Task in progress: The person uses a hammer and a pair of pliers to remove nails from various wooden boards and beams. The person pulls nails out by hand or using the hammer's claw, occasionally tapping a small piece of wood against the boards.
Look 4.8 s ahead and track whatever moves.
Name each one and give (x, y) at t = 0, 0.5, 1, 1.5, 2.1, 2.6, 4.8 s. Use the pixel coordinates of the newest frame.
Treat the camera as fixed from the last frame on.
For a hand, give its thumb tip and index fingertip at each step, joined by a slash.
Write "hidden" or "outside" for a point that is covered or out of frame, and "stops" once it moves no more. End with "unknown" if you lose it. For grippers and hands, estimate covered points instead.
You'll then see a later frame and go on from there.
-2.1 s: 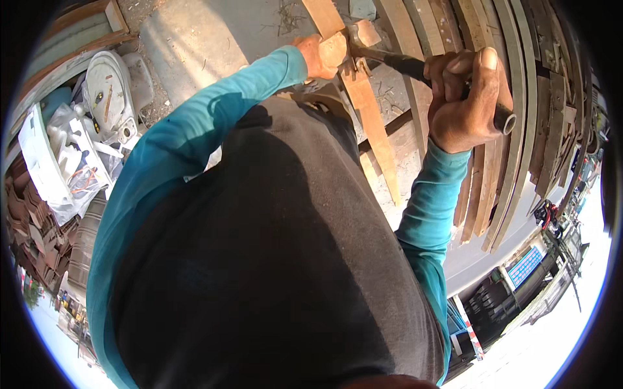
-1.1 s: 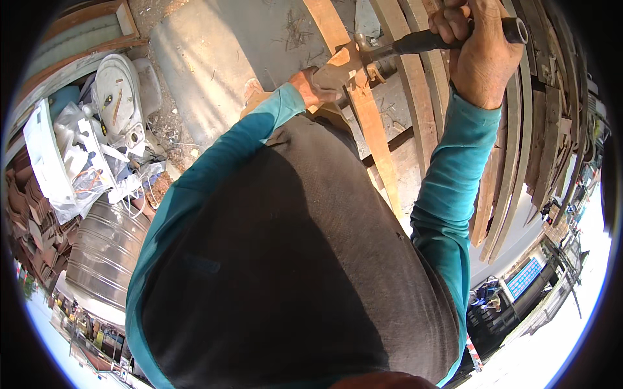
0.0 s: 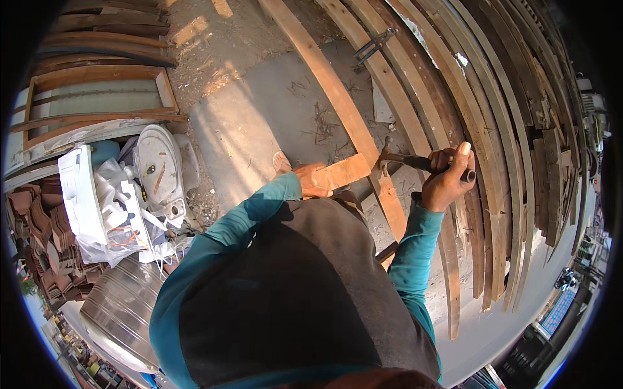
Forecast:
claw hammer with dark pipe handle: (419, 162) (383, 101) (315, 5) (316, 20) outside outside (353, 25)
short wooden block: (346, 171) (318, 71) (316, 69) (325, 73) (314, 79) hidden (330, 85)
left hand: (329, 197)/(326, 178) (309, 92)/(296, 72) (304, 89)/(298, 71) (308, 93)/(306, 75) (306, 56)/(283, 53) (293, 22)/(283, 34) (316, 111)/(309, 88)
right hand: (467, 145)/(452, 160) (407, 72)/(410, 75) outside outside outside outside (385, 16)/(393, 31)

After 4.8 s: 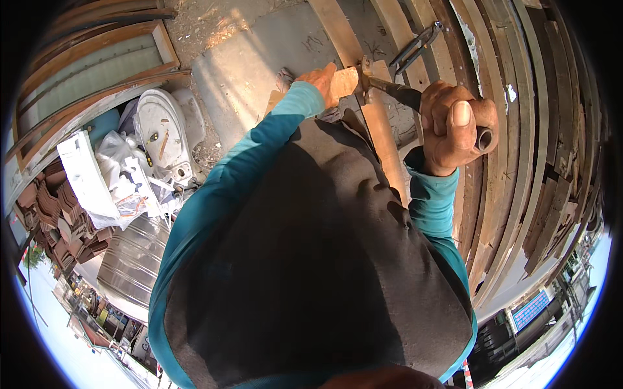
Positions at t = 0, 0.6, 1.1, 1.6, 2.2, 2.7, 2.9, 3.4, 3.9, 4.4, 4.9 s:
claw hammer with dark pipe handle: (404, 94) (407, 87) (415, 166) (364, 129) (339, 57) outside hidden outside hidden outside outside
short wooden block: (352, 79) (352, 82) (334, 91) (315, 42) (310, 27) outside outside outside outside outside outside
left hand: (332, 106)/(327, 78) (333, 105)/(327, 80) (329, 114)/(329, 99) (315, 59)/(330, 64) (298, 54)/(300, 33) outside outside outside outside outside outside
right hand: (456, 110)/(456, 124) (457, 72)/(453, 80) (473, 207)/(457, 204) (415, 136)/(408, 156) (348, 20)/(357, 59) unknown

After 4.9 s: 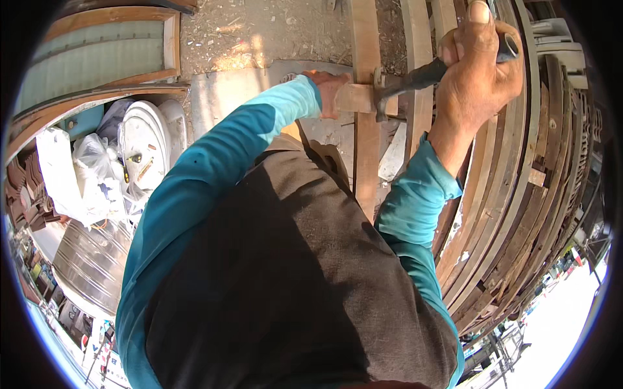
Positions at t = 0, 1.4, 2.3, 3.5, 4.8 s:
claw hammer with dark pipe handle: (423, 76) (417, 72) (447, 205) (402, 52) (444, 58)
short wooden block: (362, 98) (370, 101) (369, 93) (306, 78) (349, 10)
left hand: (332, 115)/(341, 78) (348, 118)/(346, 85) (344, 116)/(343, 89) (313, 85)/(309, 84) (362, 20)/(343, 10)
right hand: outside/(461, 23) outside (493, 235)/(479, 235) outside (485, 3)/(486, 22)

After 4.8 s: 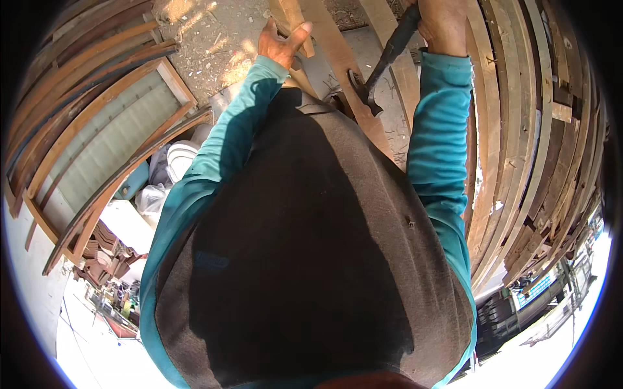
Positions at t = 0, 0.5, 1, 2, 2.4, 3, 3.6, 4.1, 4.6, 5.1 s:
claw hammer with dark pipe handle: (394, 47) outside (403, 44) (391, 53) (407, 79) (356, 1) (413, 147) (397, 89) (345, 34) (337, 43)
short wooden block: (293, 19) outside outside (379, 17) (378, 21) (384, 9) (337, 69) (354, 96) (350, 100) (350, 100)
left hand: (308, 27)/(289, 19) (350, 9)/outside (348, 14)/(350, 1) (344, 39)/(344, 11) (347, 41)/(349, 13) (348, 42)/(355, 15) (302, 84)/(313, 53) (336, 118)/(327, 91) (345, 121)/(336, 95) (347, 104)/(324, 74)
right hand: outside outside outside/(441, 8) (482, 64)/(449, 85) (507, 91)/(475, 100) outside (480, 124)/(453, 145) outside/(411, 22) outside outside

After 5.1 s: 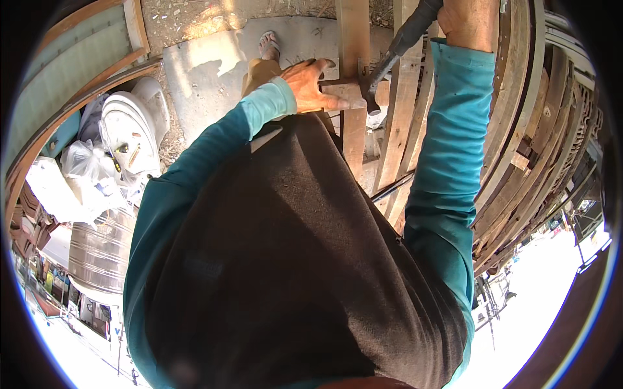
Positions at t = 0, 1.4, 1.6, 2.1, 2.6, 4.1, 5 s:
claw hammer with dark pipe handle: (404, 41) (420, 82) (416, 93) (418, 83) (413, 218) (330, 236) (358, 256)
short wooden block: (350, 92) (352, 100) (352, 100) (352, 100) (352, 100) (289, 152) (404, 84)
left hand: (338, 94)/(320, 55) outside outside (371, 9)/outside (358, 88)/(341, 34) (282, 152)/(295, 134) (375, 70)/(400, 57)

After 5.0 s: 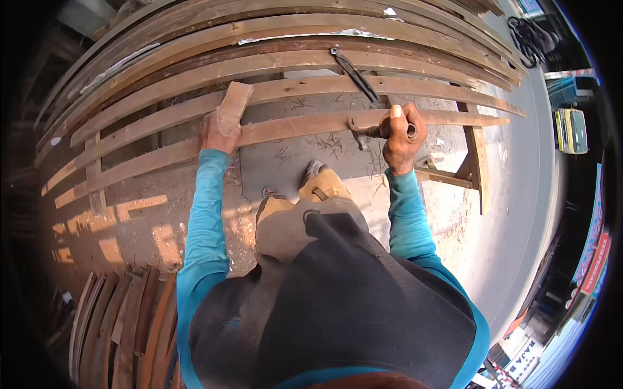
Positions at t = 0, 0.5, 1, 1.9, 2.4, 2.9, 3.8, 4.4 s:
claw hammer with dark pipe handle: (380, 131) (395, 130) (397, 112) (368, 172) (325, 174) (321, 155) (444, 213) (512, 115)
short wooden block: (234, 105) (215, 96) (215, 96) (215, 96) (215, 96) (215, 96) (242, 70) (426, 117)
long wooden beam: (287, 127) (287, 127) (294, 132) (308, 140) (318, 136) (291, 138) (324, 123) (324, 123)
left hand: (235, 126)/(220, 111) (247, 158)/(240, 122) (235, 155)/(244, 124) (213, 162)/(220, 149) (224, 163)/(228, 138) (182, 169)/(183, 150) (242, 79)/(220, 74) (414, 136)/(405, 114)
right hand: (395, 108)/(394, 126) (384, 109)/(389, 126) (400, 90)/(394, 109) (395, 152)/(380, 171) (346, 142)/(338, 163) (334, 118)/(334, 143) (461, 193)/(450, 209) (535, 117)/(520, 122)

